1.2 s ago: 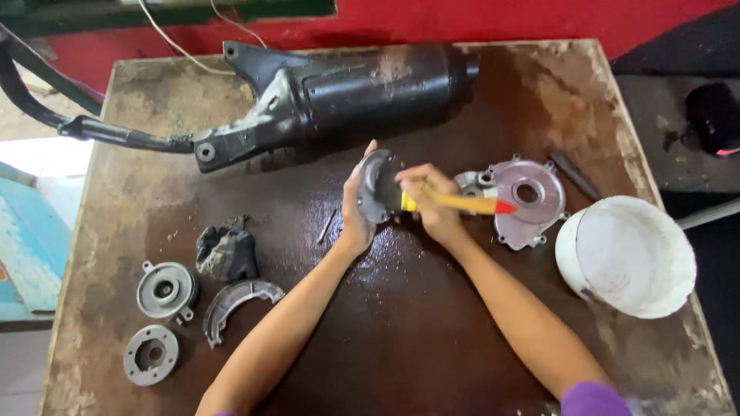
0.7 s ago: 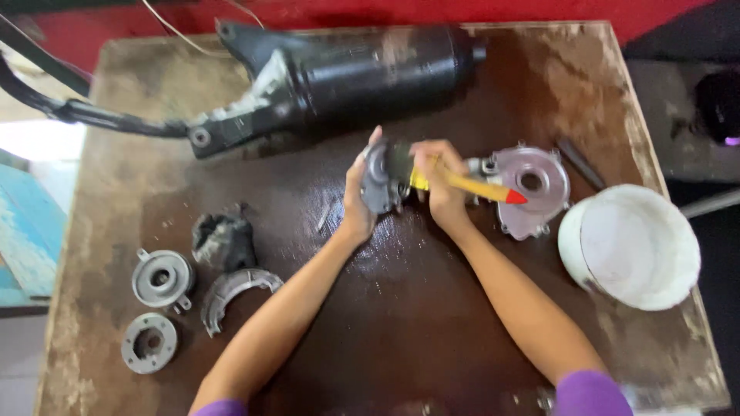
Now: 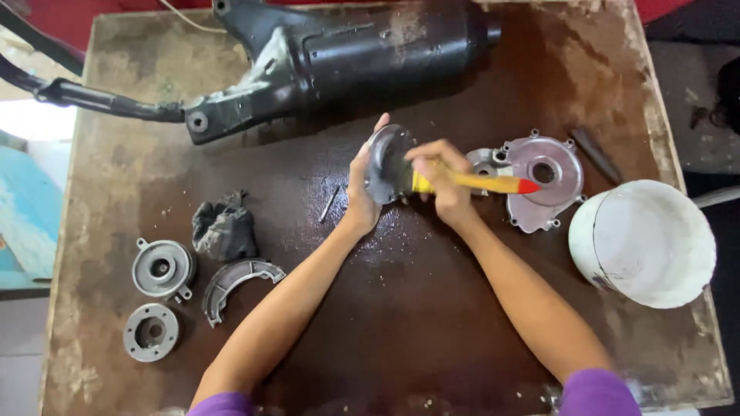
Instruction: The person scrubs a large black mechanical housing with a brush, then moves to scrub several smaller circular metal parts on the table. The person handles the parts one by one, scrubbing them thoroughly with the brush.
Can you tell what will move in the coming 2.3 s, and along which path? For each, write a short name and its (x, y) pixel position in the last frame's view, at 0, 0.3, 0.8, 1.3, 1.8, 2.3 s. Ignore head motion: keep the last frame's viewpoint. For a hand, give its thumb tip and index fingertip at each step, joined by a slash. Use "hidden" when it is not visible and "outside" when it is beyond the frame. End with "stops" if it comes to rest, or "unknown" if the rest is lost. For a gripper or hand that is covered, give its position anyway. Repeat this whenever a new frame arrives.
right hand: (421, 160)/(413, 158) (433, 146)/(422, 143) (434, 141)/(423, 138) (435, 144)/(425, 141) (428, 143)/(419, 138) (430, 147)/(422, 143)

